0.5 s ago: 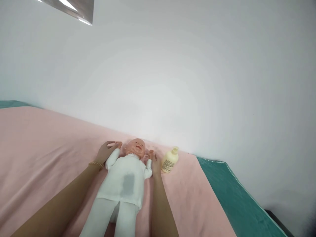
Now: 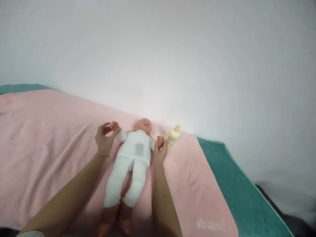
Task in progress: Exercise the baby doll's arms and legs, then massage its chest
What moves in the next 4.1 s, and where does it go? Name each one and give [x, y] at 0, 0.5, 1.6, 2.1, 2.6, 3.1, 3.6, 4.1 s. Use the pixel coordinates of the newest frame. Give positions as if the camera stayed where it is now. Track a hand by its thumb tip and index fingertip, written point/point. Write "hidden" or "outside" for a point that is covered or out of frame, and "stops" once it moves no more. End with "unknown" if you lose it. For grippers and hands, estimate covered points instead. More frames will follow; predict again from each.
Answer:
left hand: [119, 129]/[110, 123] [107, 156]/[103, 145] [131, 122]/[129, 123] [123, 124]/[118, 119] [109, 154]/[108, 149] [114, 141]/[109, 137] [132, 123]/[130, 125] [131, 122]/[130, 127]
right hand: [157, 142]/[161, 137] [154, 168]/[156, 159] unknown

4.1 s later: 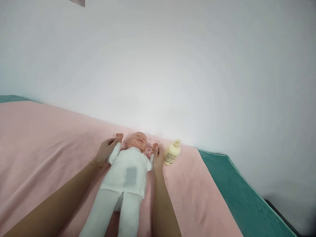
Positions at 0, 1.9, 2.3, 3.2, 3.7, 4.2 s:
baby doll in white outfit: [124, 183] [124, 182] [125, 184] [122, 188] [121, 188] [119, 193]
right hand: [156, 146]/[154, 143] [161, 147]/[160, 143] [155, 144]/[151, 144] [160, 180]/[166, 169] [160, 200]/[161, 191] [163, 227]/[172, 209]

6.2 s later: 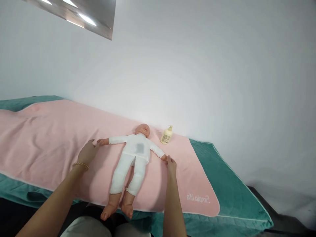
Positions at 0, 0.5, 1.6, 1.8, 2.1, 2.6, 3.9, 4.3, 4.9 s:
right hand: [169, 154]/[167, 157] [168, 155]/[169, 156] [166, 155]/[168, 156] [167, 156]/[166, 158] [169, 156]/[168, 155] [165, 155]/[165, 157] [165, 157]/[166, 155] [162, 157]/[164, 159] [166, 156]/[165, 156]

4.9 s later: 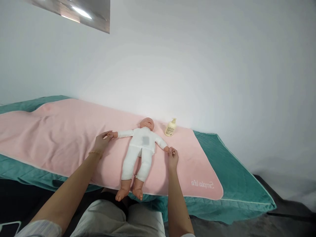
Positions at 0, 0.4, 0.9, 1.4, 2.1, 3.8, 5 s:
left hand: [114, 134]/[113, 131] [115, 135]/[114, 133] [113, 134]/[113, 132] [116, 137]/[115, 135] [113, 134]/[114, 132] [118, 187]/[120, 179] [119, 186]/[121, 174]

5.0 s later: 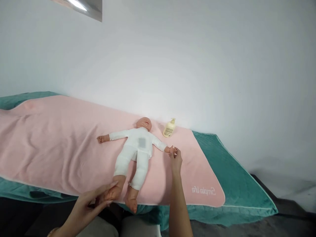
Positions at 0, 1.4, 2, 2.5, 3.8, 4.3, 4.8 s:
left hand: [109, 199]/[112, 184] [125, 149]/[123, 142] [115, 171]/[115, 162] [108, 202]/[113, 195] [124, 156]/[124, 148] [110, 201]/[115, 192] [113, 189]/[116, 181]
right hand: [172, 149]/[173, 147] [142, 146]/[139, 142] [170, 149]/[171, 146] [169, 153]/[173, 149] [157, 147]/[158, 142] unknown

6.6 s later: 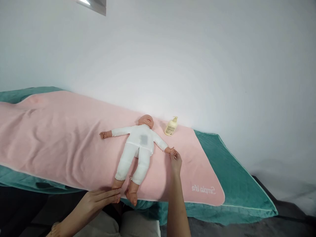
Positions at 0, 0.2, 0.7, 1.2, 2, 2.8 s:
left hand: [110, 202]/[122, 197] [114, 195]/[125, 190] [130, 149]/[139, 144] [127, 151]/[136, 146] [109, 195]/[119, 190] [132, 142]/[133, 137]
right hand: [172, 149]/[171, 150] [171, 146]/[170, 145] [146, 145]/[142, 138] [158, 143]/[158, 138] [173, 148]/[172, 150] [144, 145]/[142, 139]

